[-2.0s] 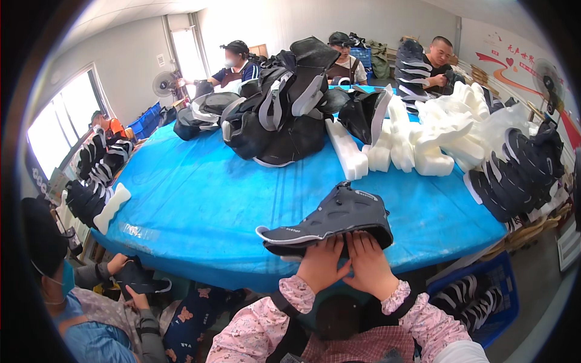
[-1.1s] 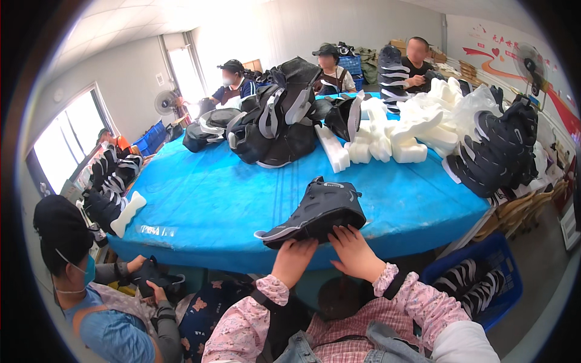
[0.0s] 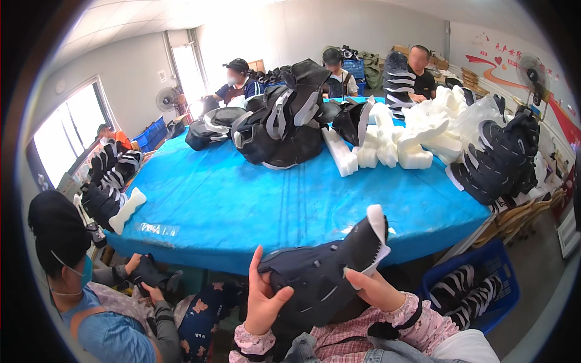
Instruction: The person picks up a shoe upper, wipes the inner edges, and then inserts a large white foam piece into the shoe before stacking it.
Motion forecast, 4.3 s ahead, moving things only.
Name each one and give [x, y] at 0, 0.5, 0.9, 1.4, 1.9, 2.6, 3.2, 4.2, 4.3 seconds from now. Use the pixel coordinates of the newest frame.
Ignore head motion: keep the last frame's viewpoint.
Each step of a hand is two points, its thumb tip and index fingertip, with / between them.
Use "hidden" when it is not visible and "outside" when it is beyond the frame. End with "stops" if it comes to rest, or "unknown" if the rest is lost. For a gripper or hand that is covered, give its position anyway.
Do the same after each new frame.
black shoe upper: [322, 270] [324, 253] [330, 252] [333, 256] [341, 247] [345, 236] [346, 236] [349, 254] [350, 254]
left hand: [291, 286]/[258, 249] [295, 269]/[285, 244] [287, 267]/[274, 243] [292, 264]/[287, 253] [291, 261]/[292, 246] [299, 267]/[301, 275] [301, 268]/[299, 257] [300, 263]/[295, 254] [300, 262]/[295, 253]
right hand: [340, 272]/[332, 264] [345, 248]/[336, 236] [314, 286]/[324, 259] [313, 298]/[315, 281] [325, 285]/[331, 260] [343, 263]/[341, 244] [354, 258]/[350, 239] [321, 298]/[326, 273] [322, 298]/[326, 273]

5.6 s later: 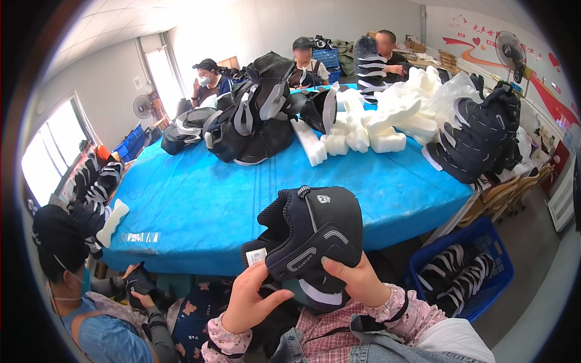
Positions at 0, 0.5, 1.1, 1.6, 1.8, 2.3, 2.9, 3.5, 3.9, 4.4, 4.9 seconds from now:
black shoe upper: [313, 238] [309, 233] [326, 225] [317, 216] [333, 199] [348, 181] [350, 178] [321, 180] [340, 181] [520, 93] [498, 92]
left hand: [292, 291]/[284, 267] [280, 273]/[268, 257] [297, 257]/[289, 243] [303, 249]/[287, 235] [319, 239]/[302, 233] [340, 224]/[331, 200] [344, 220]/[340, 183] [268, 180]/[267, 162] [289, 206]/[289, 187] [291, 239]/[279, 217] [289, 241]/[277, 217]
right hand: [322, 262]/[313, 252] [307, 283]/[298, 265] [333, 235]/[324, 228] [339, 210]/[325, 209] [340, 201]/[336, 194] [391, 210]/[399, 197] [371, 215]/[386, 162] [385, 198]/[371, 175] [403, 196]/[395, 172] [530, 106]/[536, 111] [507, 97]/[516, 89]

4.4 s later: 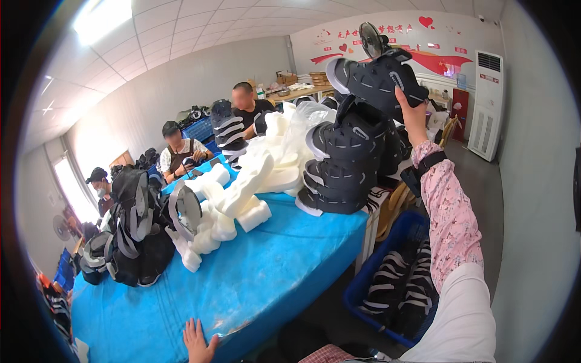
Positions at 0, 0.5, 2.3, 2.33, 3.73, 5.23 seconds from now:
black shoe upper: [377, 82] [351, 96] [354, 121] [355, 121] [341, 118] [341, 118]
clear plastic bag: [307, 127] [307, 127] [307, 127] [307, 127] [291, 150] [270, 133]
left hand: [214, 338]/[195, 322] [213, 341]/[192, 323] [216, 342]/[196, 325] [216, 342]/[196, 325] [220, 347]/[200, 326] [225, 355]/[202, 335]
right hand: [395, 87]/[408, 87] [365, 95]/[375, 78] [375, 126]/[386, 116] [376, 125]/[387, 114] [311, 148]/[310, 143] [271, 107]/[267, 105]

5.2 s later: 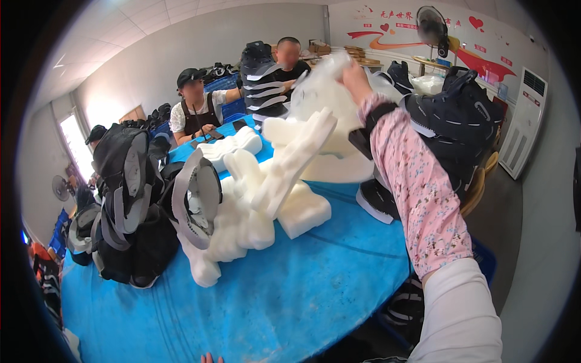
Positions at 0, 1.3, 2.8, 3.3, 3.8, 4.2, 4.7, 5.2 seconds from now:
clear plastic bag: [329, 100] [89, 145] [42, 248] [81, 280] [134, 353] [139, 341] hidden [103, 344]
flat pale insole: hidden hidden [204, 294] [296, 210] hidden hidden hidden hidden
left hand: outside/[218, 362] [161, 362]/[127, 301] [106, 277]/[98, 257] [106, 295]/[106, 273] [145, 324]/[154, 305] [134, 341]/[148, 315] [80, 329]/[85, 301] [207, 355]/[179, 329]
right hand: [337, 68]/[331, 63] [96, 116]/[99, 113] [244, 303]/[249, 284] [340, 233]/[324, 223] outside/[173, 351] [249, 282]/[239, 253] [151, 335]/[137, 320] [171, 320]/[162, 297]

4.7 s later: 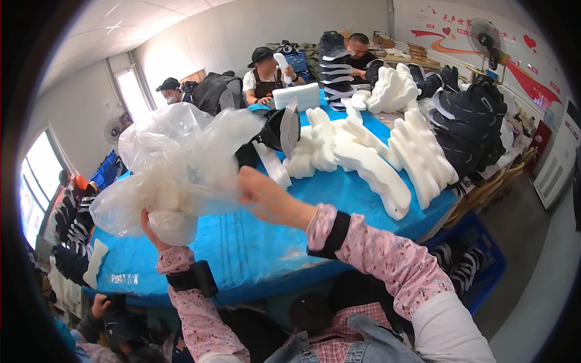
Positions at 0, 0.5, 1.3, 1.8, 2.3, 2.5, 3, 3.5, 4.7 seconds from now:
clear plastic bag: [177, 168] [224, 169] [310, 180] [285, 257] [383, 28] [495, 38] [524, 142] stops
left hand: [143, 208]/[160, 187] [271, 225]/[260, 198] [276, 213]/[265, 173] [268, 284]/[276, 259] [113, 277]/[119, 264] [124, 276]/[129, 259] [158, 260]/[168, 243] [163, 277]/[174, 262] [192, 304]/[200, 289]
right hand: [234, 200]/[227, 188] [251, 198]/[248, 183] [343, 205]/[336, 191] [312, 300]/[273, 236] [459, 74]/[446, 63] [427, 106]/[415, 97] [352, 321]/[332, 308] [347, 332]/[329, 320] [398, 129]/[423, 113]

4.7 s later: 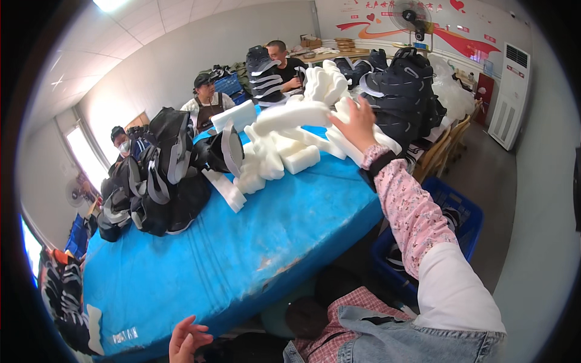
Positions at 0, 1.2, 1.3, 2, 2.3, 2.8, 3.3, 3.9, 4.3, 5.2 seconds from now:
long white foam piece: [290, 116] [291, 167] [292, 169] [281, 189] stops
stack of white foam pieces: [356, 136] [310, 116] stops
left hand: [188, 335]/[192, 320] [197, 361]/[193, 346] [200, 362]/[197, 348] outside/[267, 354] [302, 335]/[293, 310] [260, 264]/[256, 249] [403, 332]/[409, 309] [247, 294]/[248, 292] outside outside
right hand: [329, 122]/[350, 99] [311, 208]/[308, 194] [309, 209]/[306, 195] [299, 215]/[297, 199] [302, 234]/[298, 218] [300, 295]/[297, 287] [306, 279]/[306, 272] [313, 287]/[302, 278] [328, 281]/[323, 274] [334, 297]/[329, 289]

